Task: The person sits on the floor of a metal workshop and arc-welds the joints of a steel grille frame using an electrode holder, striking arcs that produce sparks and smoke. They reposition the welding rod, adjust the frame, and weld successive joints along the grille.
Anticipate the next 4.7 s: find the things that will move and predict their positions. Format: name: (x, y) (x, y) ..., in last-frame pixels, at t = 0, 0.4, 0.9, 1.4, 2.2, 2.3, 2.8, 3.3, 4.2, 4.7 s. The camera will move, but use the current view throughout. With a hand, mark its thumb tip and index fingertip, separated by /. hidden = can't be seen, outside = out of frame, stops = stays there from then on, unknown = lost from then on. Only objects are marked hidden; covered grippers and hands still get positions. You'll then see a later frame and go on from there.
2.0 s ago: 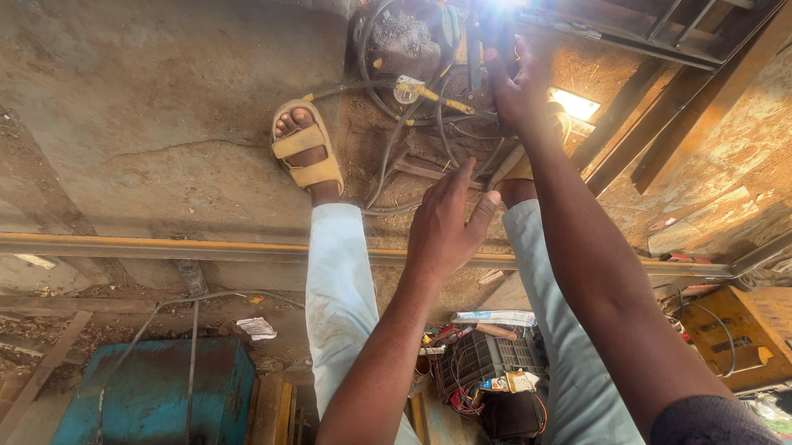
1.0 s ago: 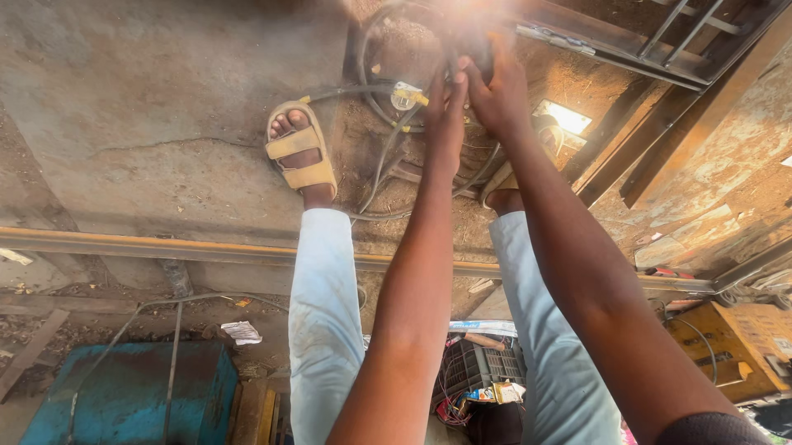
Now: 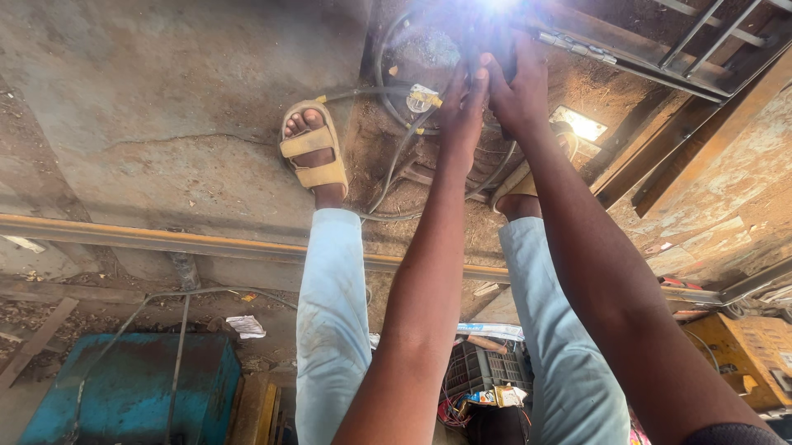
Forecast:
black electrode holder: (495, 42) (491, 39) (492, 40) (488, 36) outside outside outside outside outside outside
left hand: (484, 67)/(463, 54) (483, 66)/(468, 51) (480, 69)/(461, 57) (482, 76)/(456, 55) (529, 34)/outside (539, 17)/outside outside outside outside outside
right hand: (485, 57)/(497, 35) (483, 55)/(497, 31) (481, 48)/(499, 23) (479, 55)/(500, 34) (526, 16)/outside (531, 4)/outside outside outside outside outside

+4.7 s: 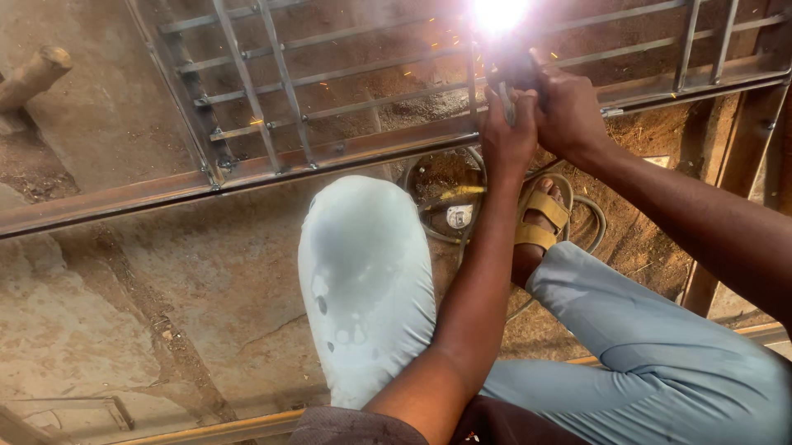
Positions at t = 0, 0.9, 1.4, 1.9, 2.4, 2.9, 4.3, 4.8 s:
black electrode holder: (514, 64) (480, 66) (483, 67) (484, 71) (483, 70) (475, 60) outside outside
left hand: (530, 92)/(502, 89) (506, 96)/(468, 85) (503, 88)/(486, 86) (500, 88)/(491, 98) (497, 89)/(481, 90) (499, 93)/(465, 75) outside outside
right hand: (507, 85)/(525, 29) (481, 96)/(496, 40) (480, 85)/(484, 69) (476, 84)/(478, 60) (479, 86)/(475, 52) (477, 82)/(486, 18) outside outside

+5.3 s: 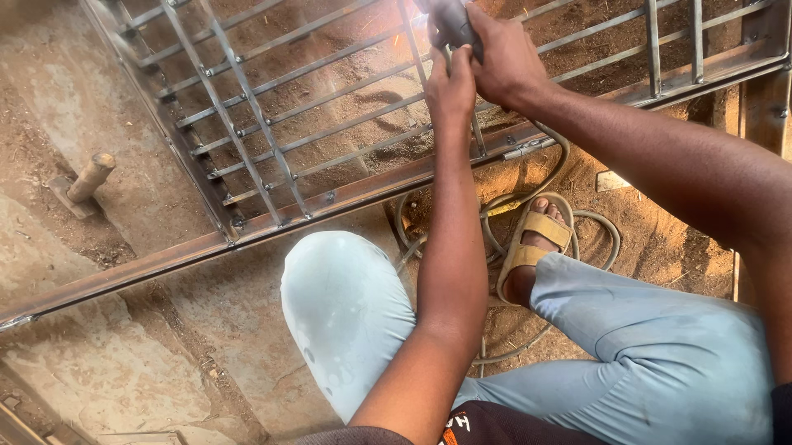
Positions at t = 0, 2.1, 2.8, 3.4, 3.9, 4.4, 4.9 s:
black electrode holder: (452, 25) (639, 35) (509, 373) (356, 363) (190, 425) (255, 430) outside
left hand: (469, 37)/(432, 38) (521, 207)/(502, 184) outside (54, 417)/(50, 419) outside outside outside
right hand: (438, 25)/outside (568, 20)/outside (524, 434)/(486, 348) (344, 388)/(354, 333) outside/(199, 417) outside/(279, 396) outside/(122, 433)

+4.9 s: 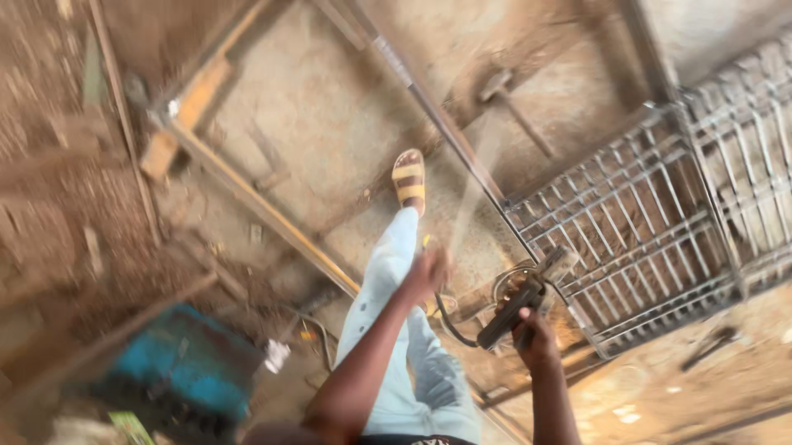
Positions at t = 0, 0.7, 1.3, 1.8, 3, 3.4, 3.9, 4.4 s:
black electrode holder: (525, 300) outside outside outside (553, 440) (589, 417) (576, 302) (575, 295)
thin grey welding rod: (470, 198) (546, 330) outside outside outside (606, 361) (601, 280) (598, 277)
thin grey welding rod: (467, 198) (548, 324) outside outside outside (581, 368) (559, 299) (556, 295)
left hand: (456, 256)/(453, 263) outside/(535, 444) outside outside outside (592, 378)/(574, 368) (577, 309)/(564, 303) (568, 309)/(556, 292)
right hand: (521, 308)/(515, 285) outside outside outside outside/(549, 432) (561, 425)/(576, 414) (563, 302)/(582, 305) (559, 295)/(576, 302)

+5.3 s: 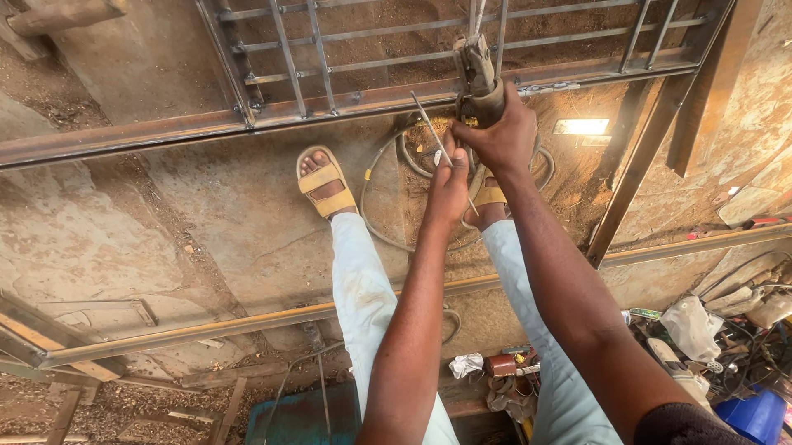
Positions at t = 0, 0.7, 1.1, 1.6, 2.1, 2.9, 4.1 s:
black electrode holder: (480, 84) (479, 81) (478, 79) (478, 78) (453, 92) (451, 92) (450, 80)
thin grey welding rod: (479, 17) (478, 14) (478, 13) (477, 11) (445, 20) (442, 31) (445, 17)
left hand: (462, 142)/(451, 117) (463, 142)/(452, 115) (463, 139)/(451, 112) (462, 141)/(449, 112) (450, 144)/(442, 126) (448, 147)/(434, 133) (447, 140)/(432, 121)
right hand: (448, 117)/(483, 88) (448, 116)/(485, 93) (447, 115)/(482, 88) (448, 113)/(482, 85) (435, 129)/(466, 97) (432, 128)/(465, 104) (430, 121)/(462, 93)

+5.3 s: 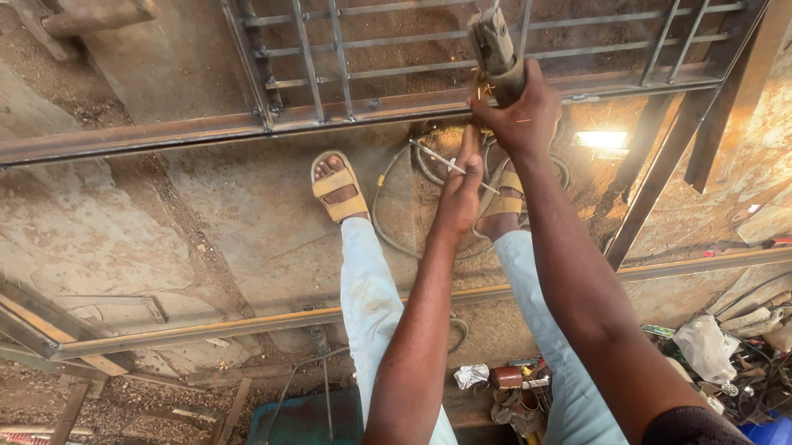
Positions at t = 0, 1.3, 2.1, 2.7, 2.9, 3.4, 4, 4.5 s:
black electrode holder: (499, 61) (500, 23) (499, 19) (501, 15) (501, 13) (476, 25) (475, 22) (473, 19)
thin grey welding rod: (454, 167) (447, 168) (444, 166) (442, 166) (441, 166) (437, 166) (431, 167) (429, 166)
right hand: (470, 98)/(512, 73) (471, 56)/(514, 26) (469, 55)/(511, 27) (470, 50)/(513, 19) (472, 47)/(516, 20) (455, 67)/(494, 34) (453, 60)/(491, 29) (451, 56)/(487, 26)

